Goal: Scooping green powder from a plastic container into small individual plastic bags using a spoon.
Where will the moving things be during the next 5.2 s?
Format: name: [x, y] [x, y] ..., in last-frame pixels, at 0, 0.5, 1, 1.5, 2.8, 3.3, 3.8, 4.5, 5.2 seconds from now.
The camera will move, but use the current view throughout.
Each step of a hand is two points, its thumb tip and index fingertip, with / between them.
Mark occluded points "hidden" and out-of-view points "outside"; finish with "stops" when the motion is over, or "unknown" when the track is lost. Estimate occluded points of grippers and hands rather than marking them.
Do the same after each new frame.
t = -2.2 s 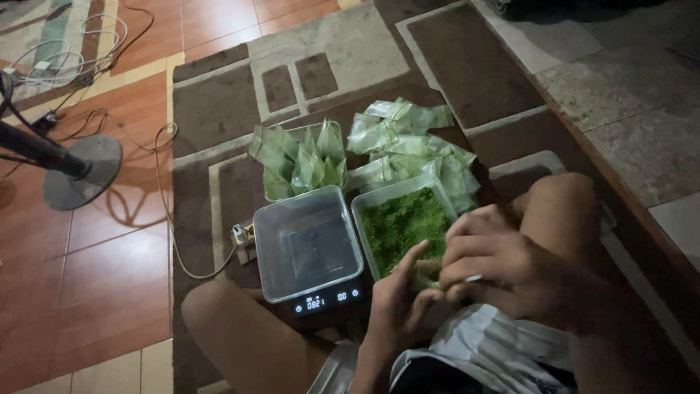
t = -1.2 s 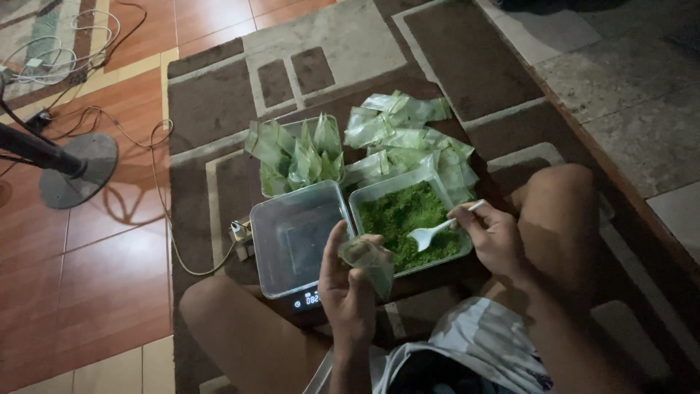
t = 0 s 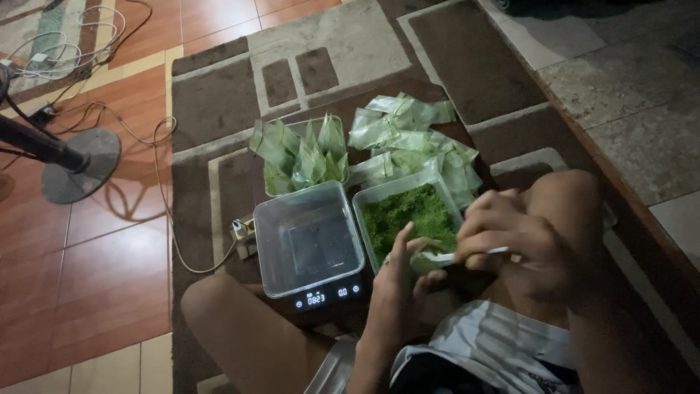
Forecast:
white plastic spoon: [457, 256] [462, 266] [515, 187] [464, 212] [458, 215] [459, 214] [446, 220] stops
small clear plastic bag: [427, 266] [430, 268] [381, 267] [331, 229] [352, 240] [352, 240] [352, 240] [352, 240] [330, 227]
left hand: [433, 278]/[409, 226] [440, 282]/[423, 233] [408, 256]/[379, 208] [354, 232]/[322, 195] [344, 240]/[331, 204] [322, 240]/[309, 210] [332, 242]/[317, 213] [365, 265]/[337, 206] [332, 239]/[299, 201]
right hand: [466, 270]/[460, 271] [459, 275]/[458, 278] [626, 208]/[603, 214] [506, 196]/[491, 202] [487, 194]/[474, 204] [486, 194]/[473, 204] [492, 190]/[498, 179] [511, 190]/[512, 175] [508, 189]/[508, 176]

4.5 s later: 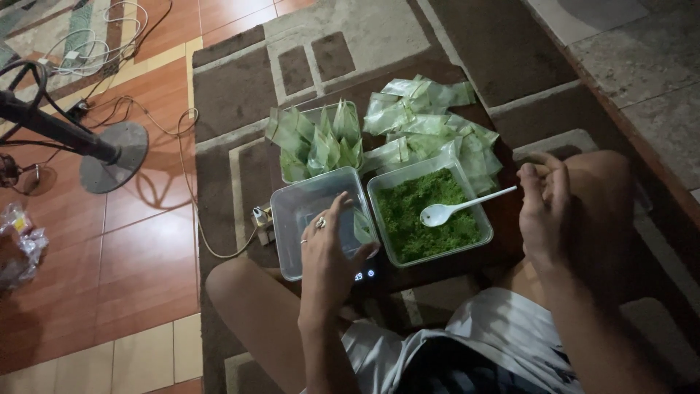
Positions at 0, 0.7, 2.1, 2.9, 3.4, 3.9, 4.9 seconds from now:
small clear plastic bag: [362, 228] [338, 215] [305, 159] hidden hidden hidden hidden
small clear plastic bag: hidden hidden hidden [451, 126] [472, 122] [456, 251] [440, 278]
left hand: [375, 252]/[345, 193] [341, 227]/[306, 190] [319, 161]/[300, 113] [410, 280]/[394, 237] [414, 256]/[404, 218] [471, 278]/[435, 210] [443, 282]/[451, 248]
right hand: [528, 172]/[530, 156] [525, 171]/[526, 158] [535, 157]/[536, 151] [429, 143]/[433, 108] [500, 143]/[496, 111] [476, 279]/[475, 236] [498, 189]/[503, 179]

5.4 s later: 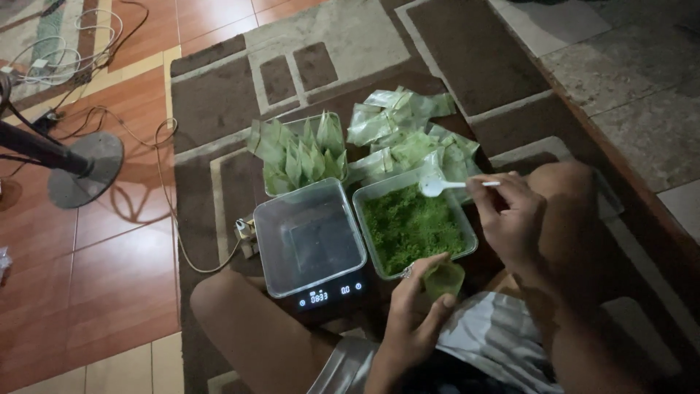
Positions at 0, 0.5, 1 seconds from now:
white plastic spoon: [451, 185] [435, 194] [438, 196]
left hand: [454, 298]/[449, 258] [455, 298]/[443, 249] [453, 296]/[429, 240]
right hand: [470, 184]/[474, 182] [449, 188]/[450, 189] [461, 186]/[461, 186]

